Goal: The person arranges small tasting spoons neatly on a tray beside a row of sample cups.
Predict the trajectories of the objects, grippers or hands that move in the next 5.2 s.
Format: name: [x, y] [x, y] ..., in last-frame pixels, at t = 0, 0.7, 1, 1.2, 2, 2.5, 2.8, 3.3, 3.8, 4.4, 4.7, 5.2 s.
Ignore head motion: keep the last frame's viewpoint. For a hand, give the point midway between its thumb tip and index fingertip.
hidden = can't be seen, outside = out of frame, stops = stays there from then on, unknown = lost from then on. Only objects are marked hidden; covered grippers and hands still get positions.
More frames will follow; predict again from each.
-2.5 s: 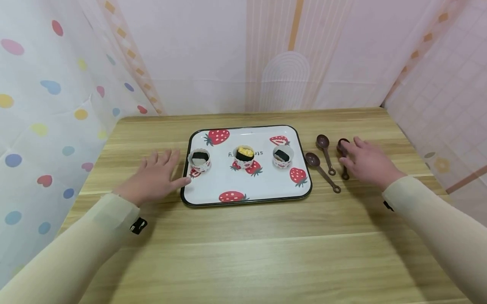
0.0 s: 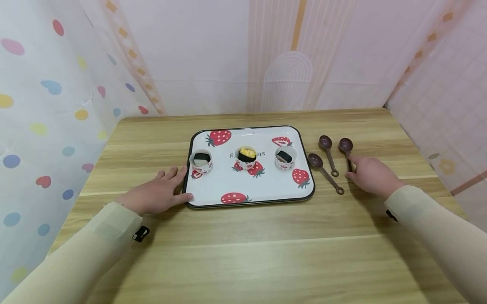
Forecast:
brown plastic spoon: [347, 156] [349, 156] [348, 156] [348, 156] [347, 150] [334, 144] [322, 143] [295, 146] [272, 148] [246, 153] [237, 158] [227, 160]
right hand: [335, 165] [336, 169] [336, 172] [336, 172] [337, 167] [323, 164] [312, 164] [287, 168] [265, 170] [239, 176] [230, 179] [222, 181]

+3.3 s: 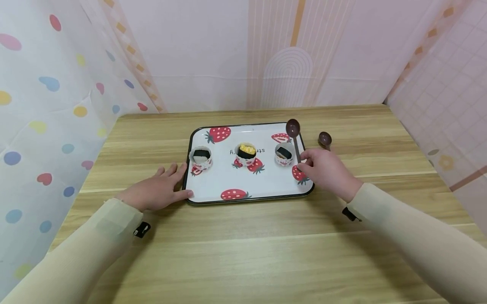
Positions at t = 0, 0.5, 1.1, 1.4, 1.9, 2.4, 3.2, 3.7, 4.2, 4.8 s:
brown plastic spoon: [295, 142] [272, 144] [246, 149] [236, 153] [227, 156] [227, 159] [226, 161] stops
right hand: [287, 165] [264, 167] [239, 172] [229, 176] [221, 178] [221, 181] [220, 183] stops

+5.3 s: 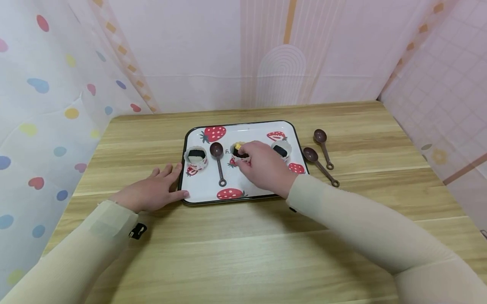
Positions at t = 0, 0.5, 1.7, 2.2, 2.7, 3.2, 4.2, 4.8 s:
right hand: [227, 159] [264, 142] [304, 146] [308, 153] [311, 160] [314, 166] [318, 183] [319, 185]

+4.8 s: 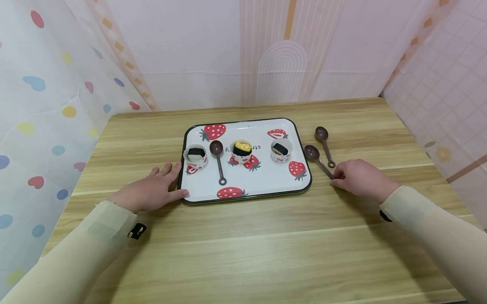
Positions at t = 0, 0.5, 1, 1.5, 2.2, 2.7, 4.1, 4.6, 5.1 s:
brown plastic spoon: [320, 164] [321, 164] [321, 163] [321, 163] [322, 157] [320, 154] [312, 156] [309, 157] [308, 158]
right hand: [320, 184] [320, 184] [322, 184] [322, 184] [322, 180] [319, 179] [311, 180] stops

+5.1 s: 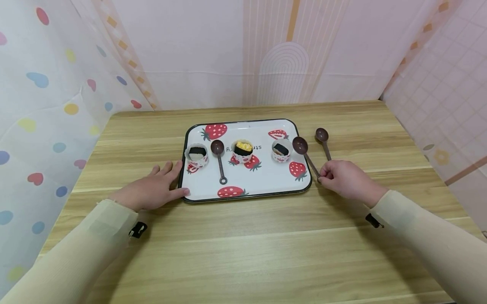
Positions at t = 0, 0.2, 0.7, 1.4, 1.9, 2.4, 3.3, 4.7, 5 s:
brown plastic spoon: [308, 159] [308, 159] [307, 159] [306, 160] [303, 159] [295, 158] [272, 154] [265, 158] [264, 157]
right hand: [308, 180] [308, 180] [307, 181] [306, 182] [303, 181] [296, 180] [272, 175] [263, 180] [263, 180]

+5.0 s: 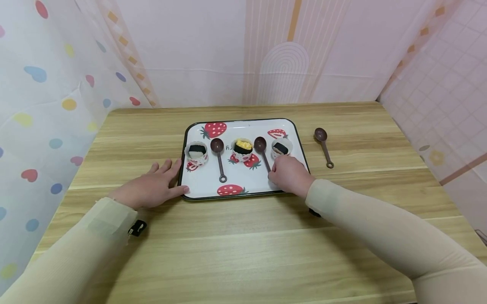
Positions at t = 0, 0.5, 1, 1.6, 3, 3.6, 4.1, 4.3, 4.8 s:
right hand: [262, 179] [258, 179] [258, 178] [258, 179] [264, 171] [294, 144] [302, 141] [305, 140] [308, 145]

